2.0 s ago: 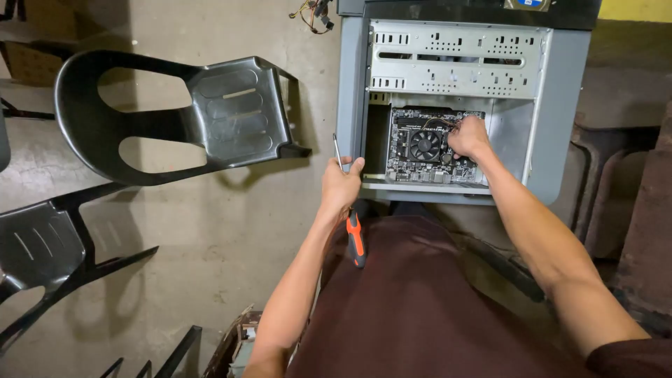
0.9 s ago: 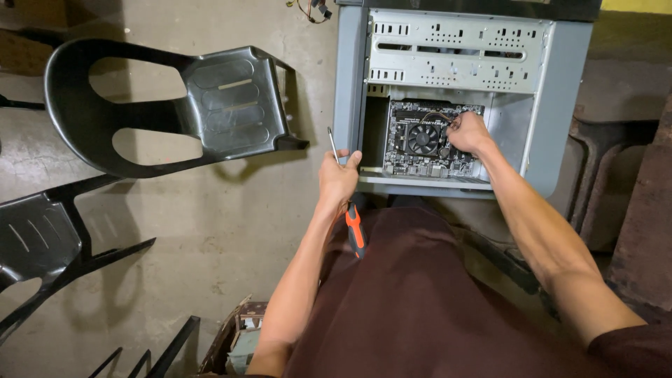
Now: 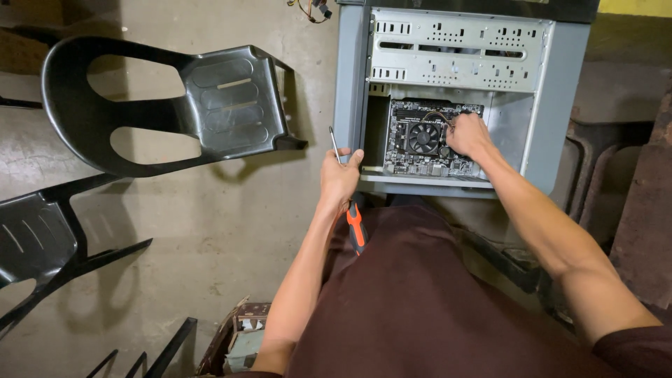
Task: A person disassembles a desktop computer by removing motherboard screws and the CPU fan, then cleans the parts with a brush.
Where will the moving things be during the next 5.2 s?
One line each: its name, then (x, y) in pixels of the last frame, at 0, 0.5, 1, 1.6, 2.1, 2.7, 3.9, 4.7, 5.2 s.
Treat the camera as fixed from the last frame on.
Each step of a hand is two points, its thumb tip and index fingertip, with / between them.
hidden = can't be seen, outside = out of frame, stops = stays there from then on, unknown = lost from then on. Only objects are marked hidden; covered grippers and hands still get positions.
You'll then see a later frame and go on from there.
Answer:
long screwdriver with orange and black handle: (350, 203) (350, 203) (351, 204) (536, 142) (539, 117) (532, 122) stops
left hand: (359, 153)/(348, 155) (359, 153)/(348, 155) (363, 157)/(353, 158) (569, 61)/(584, 72) (483, 99)/(475, 92) (396, 143)/(393, 133) (420, 137)/(413, 128) (425, 134)/(412, 128) (415, 132)/(402, 131)
right hand: (448, 134)/(452, 142) (448, 133)/(452, 139) (453, 137)/(462, 147) (534, 167)/(528, 155) (528, 131)/(541, 122) (531, 130)/(544, 118) (455, 138)/(451, 123) (446, 154)/(449, 145) (447, 152)/(453, 141)

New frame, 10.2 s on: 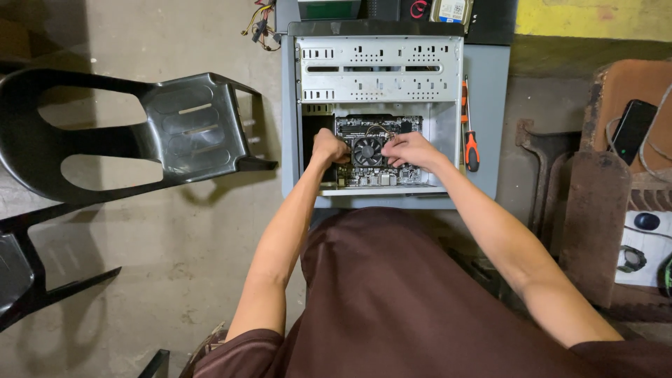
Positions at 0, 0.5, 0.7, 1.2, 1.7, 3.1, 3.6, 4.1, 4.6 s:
black CPU fan with aluminium heatsink: (366, 151) (366, 151) (366, 151) (366, 151) (366, 151) (398, 145) (412, 148) (418, 149) (435, 143)
left hand: (353, 157)/(342, 149) (352, 149)/(341, 147) (349, 149)/(343, 149) (345, 146)/(342, 148) (340, 146)/(339, 148) (370, 142)/(370, 142) (384, 126)/(390, 119) (378, 129)/(397, 113) (360, 120)/(391, 104)
right hand: (383, 153)/(384, 150) (380, 151)/(384, 149) (382, 151)/(382, 151) (382, 149)/(381, 152) (378, 156)/(379, 150) (413, 150)/(414, 138) (425, 152)/(424, 145) (434, 160)/(435, 149) (458, 155)/(458, 150)

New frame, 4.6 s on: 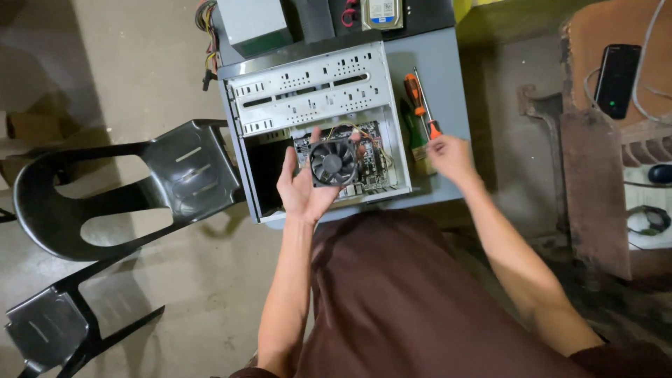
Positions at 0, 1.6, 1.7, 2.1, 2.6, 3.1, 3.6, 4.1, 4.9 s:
black CPU fan with aluminium heatsink: (333, 163) (332, 151) (327, 158) (319, 157) (318, 154) (326, 163) (330, 160) (334, 160) (348, 146)
paintbrush with green and black handle: (415, 134) (371, 178) (402, 161) (382, 170) (356, 208) (395, 180) (383, 202) (362, 214) (392, 171)
left hand: (289, 147)/(315, 125) (313, 127)/(328, 120) (310, 131)/(324, 123) (300, 132)/(315, 126) (299, 128)/(315, 119) (309, 138)/(324, 129) (302, 132)/(330, 125) (301, 133)/(332, 127) (315, 127)/(345, 118)
right hand: (428, 149)/(427, 144) (368, 148)/(373, 151) (354, 155)/(361, 158) (360, 156)/(366, 156) (321, 198)/(326, 194) (357, 167)/(362, 170) (345, 191)/(355, 194) (323, 203)/(331, 200) (350, 187)/(348, 165)

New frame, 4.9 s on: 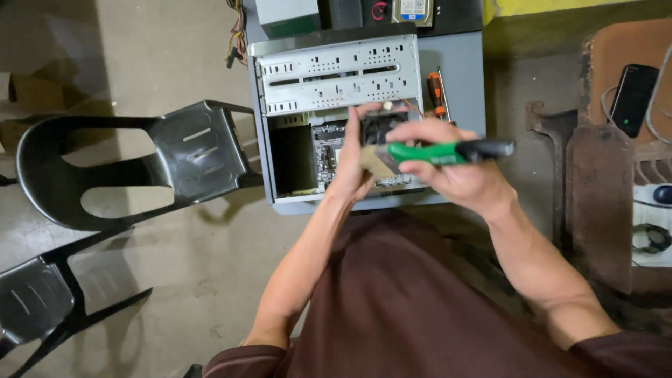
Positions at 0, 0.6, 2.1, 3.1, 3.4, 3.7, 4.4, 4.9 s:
black CPU fan with aluminium heatsink: (384, 128) (368, 123) (373, 128) (368, 133) (361, 127) (361, 127) (361, 122) (367, 123)
paintbrush with green and black handle: (433, 153) (436, 153) (418, 184) (401, 177) (403, 160) (400, 154) (409, 133) (413, 132)
left hand: (351, 108)/(380, 103) (332, 102)/(360, 96) (335, 111)/(361, 104) (340, 106)/(360, 103) (338, 107)/(354, 102) (343, 106)/(353, 98) (338, 97)/(352, 91) (347, 96)/(360, 91)
right hand: (392, 164)/(391, 142) (381, 170)/(380, 146) (397, 169)/(397, 152) (365, 172)/(364, 160) (369, 164)/(369, 148) (367, 157)/(368, 140) (375, 140)/(379, 121) (379, 132)/(388, 114)

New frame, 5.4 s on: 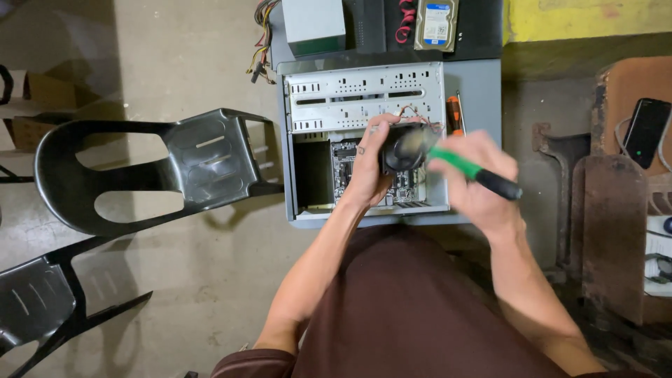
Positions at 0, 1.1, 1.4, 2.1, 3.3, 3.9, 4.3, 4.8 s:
black CPU fan with aluminium heatsink: (404, 147) (409, 135) (416, 137) (393, 157) (404, 155) (410, 192) (421, 189) (426, 187)
paintbrush with green and black handle: (459, 164) (449, 154) (467, 147) (462, 162) (561, 196) (549, 213) (559, 220) (554, 190)
left hand: (384, 122)/(398, 120) (374, 127)/(396, 99) (365, 146)/(354, 119) (360, 131)/(409, 116) (403, 171)/(420, 125) (432, 231)/(439, 173) (446, 231)/(447, 178) (445, 226)/(450, 161)
right hand: (419, 164)/(426, 158) (401, 176)/(426, 131) (434, 150)/(434, 131) (432, 160)/(427, 170) (509, 178)/(494, 172) (492, 183)/(472, 180) (496, 190)/(475, 193) (509, 171)/(487, 178)

